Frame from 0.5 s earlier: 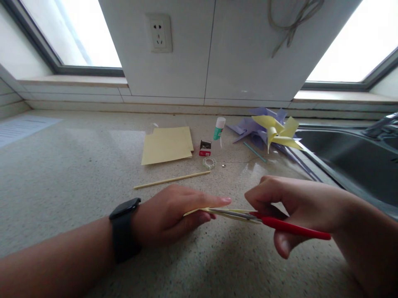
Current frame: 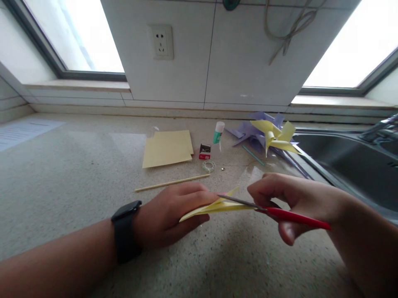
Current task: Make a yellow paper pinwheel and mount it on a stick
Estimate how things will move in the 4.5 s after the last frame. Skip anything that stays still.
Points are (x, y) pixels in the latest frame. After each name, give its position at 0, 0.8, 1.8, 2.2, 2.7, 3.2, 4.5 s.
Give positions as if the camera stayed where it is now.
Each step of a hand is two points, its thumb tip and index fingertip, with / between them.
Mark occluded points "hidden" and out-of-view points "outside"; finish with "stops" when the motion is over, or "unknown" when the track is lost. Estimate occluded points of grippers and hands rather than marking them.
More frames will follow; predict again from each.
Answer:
red-handled scissors: (272, 213) (293, 199) (287, 196) (280, 194) (275, 194) (287, 201) (295, 216)
creased yellow paper with diagonal slits: (215, 207) (195, 183) (193, 180) (191, 184) (192, 186) (203, 195) (210, 212)
left hand: (209, 218)/(229, 204) (194, 183)/(211, 198) (193, 174)/(210, 183) (194, 172)/(214, 184) (196, 175)/(214, 189) (200, 196)/(211, 212) (208, 222)/(217, 234)
right hand: (291, 260)/(282, 213) (325, 222)/(290, 216) (318, 214)/(285, 216) (310, 208)/(283, 222) (302, 210)/(279, 221) (327, 232)/(294, 221) (331, 248)/(307, 221)

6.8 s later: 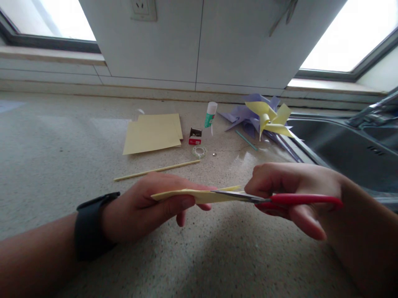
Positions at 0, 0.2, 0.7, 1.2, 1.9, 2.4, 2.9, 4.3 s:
red-handled scissors: (275, 199) (275, 200) (272, 207) (269, 209) (264, 210) (262, 213) (256, 213) (256, 208)
creased yellow paper with diagonal slits: (199, 195) (199, 196) (204, 202) (206, 205) (204, 203) stops
left hand: (196, 202)/(217, 204) (195, 203)/(218, 202) (194, 208)/(223, 198) (196, 208)/(222, 198) (200, 210)/(223, 201) (197, 208)/(223, 199) (195, 207)/(222, 198) (201, 207)/(223, 197)
right hand: (311, 233)/(283, 214) (317, 234)/(283, 214) (306, 241)/(283, 211) (312, 241)/(281, 209) (306, 245)/(275, 210) (287, 271)/(274, 213) (286, 259)/(268, 217) (274, 260)/(270, 208)

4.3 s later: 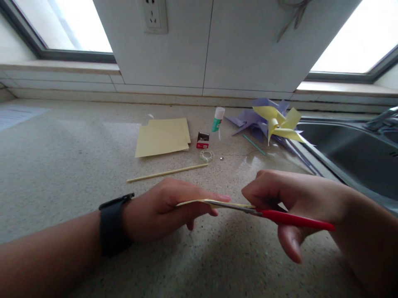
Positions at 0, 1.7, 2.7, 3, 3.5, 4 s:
red-handled scissors: (266, 214) (246, 161) (240, 157) (255, 135) (229, 160) (227, 164)
creased yellow paper with diagonal slits: (214, 204) (184, 190) (158, 193) (136, 181) (167, 199) (169, 200)
left hand: (211, 211)/(232, 201) (197, 240)/(189, 171) (169, 229)/(167, 174) (162, 205)/(160, 186) (181, 194)/(188, 179) (180, 191)/(182, 185)
right hand: (286, 267)/(281, 215) (250, 161)/(254, 161) (244, 163)/(251, 162) (258, 147)/(257, 141) (199, 185)/(210, 169) (190, 185)/(211, 176)

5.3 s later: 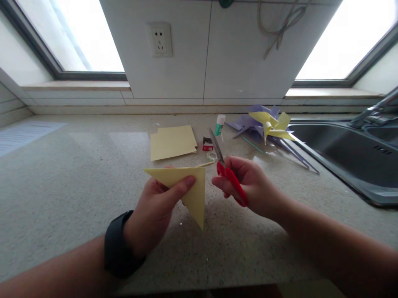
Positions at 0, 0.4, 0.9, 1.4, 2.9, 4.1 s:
red-handled scissors: (225, 170) (222, 184) (221, 187) (222, 188) (247, 157) (263, 168)
creased yellow paper with diagonal slits: (187, 189) (184, 185) (186, 185) (185, 185) (191, 190) (217, 195)
left hand: (195, 176)/(193, 171) (192, 174)/(189, 168) (192, 177)/(184, 176) (192, 177)/(183, 177) (185, 187)/(195, 165) (204, 193)/(214, 180)
right hand: (209, 183)/(223, 183) (213, 191)/(232, 192) (213, 193)/(231, 194) (214, 193)/(232, 195) (248, 158)/(256, 160) (238, 198)/(234, 193)

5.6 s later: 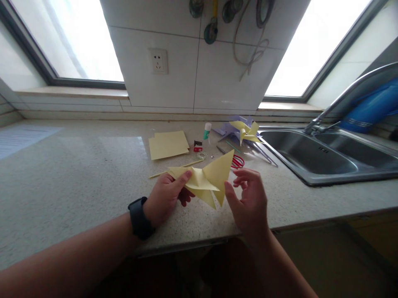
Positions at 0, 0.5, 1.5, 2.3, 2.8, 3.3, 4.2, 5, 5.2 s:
creased yellow paper with diagonal slits: (204, 181) (207, 186) (204, 178) (216, 175) (218, 184) (217, 186) (213, 199) stops
left hand: (192, 171)/(193, 188) (196, 175)/(198, 195) (204, 189)/(208, 198) (199, 181)/(203, 191) (195, 178)/(196, 185) (195, 177)/(196, 185) (207, 223)/(214, 203) (204, 221)/(215, 205) (203, 222)/(215, 206)
right hand: (227, 183)/(233, 174) (217, 187)/(215, 188) (216, 187)/(215, 186) (240, 168)/(241, 170) (243, 174)/(243, 178) unknown

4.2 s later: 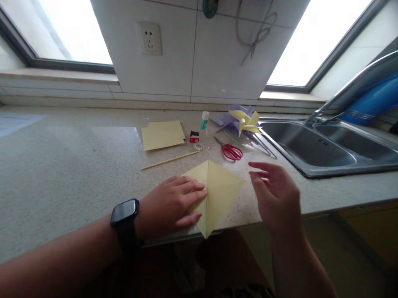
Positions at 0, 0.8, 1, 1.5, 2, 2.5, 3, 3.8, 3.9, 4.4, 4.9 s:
creased yellow paper with diagonal slits: (208, 190) (208, 191) (209, 192) (209, 193) (208, 192) (209, 192) (210, 191) (189, 163) (190, 161) (181, 160) (179, 156)
left hand: (200, 215)/(209, 195) (198, 214)/(210, 197) (197, 214)/(210, 198) (199, 214)/(210, 199) (188, 208)/(206, 197) (188, 196)/(198, 196) (207, 228)/(210, 221) (200, 188)/(199, 175) (199, 186)/(196, 175) (193, 175)/(191, 175) (188, 170)/(183, 170)
right hand: (248, 175)/(249, 167) (225, 229)/(217, 220) (221, 229)/(217, 219) (221, 228)/(219, 221) (227, 228)/(226, 218) (230, 231)/(220, 229) (227, 220)/(219, 217) (206, 183)/(204, 185) (203, 184)/(201, 186) (195, 175)/(193, 175) (189, 169)/(194, 170)

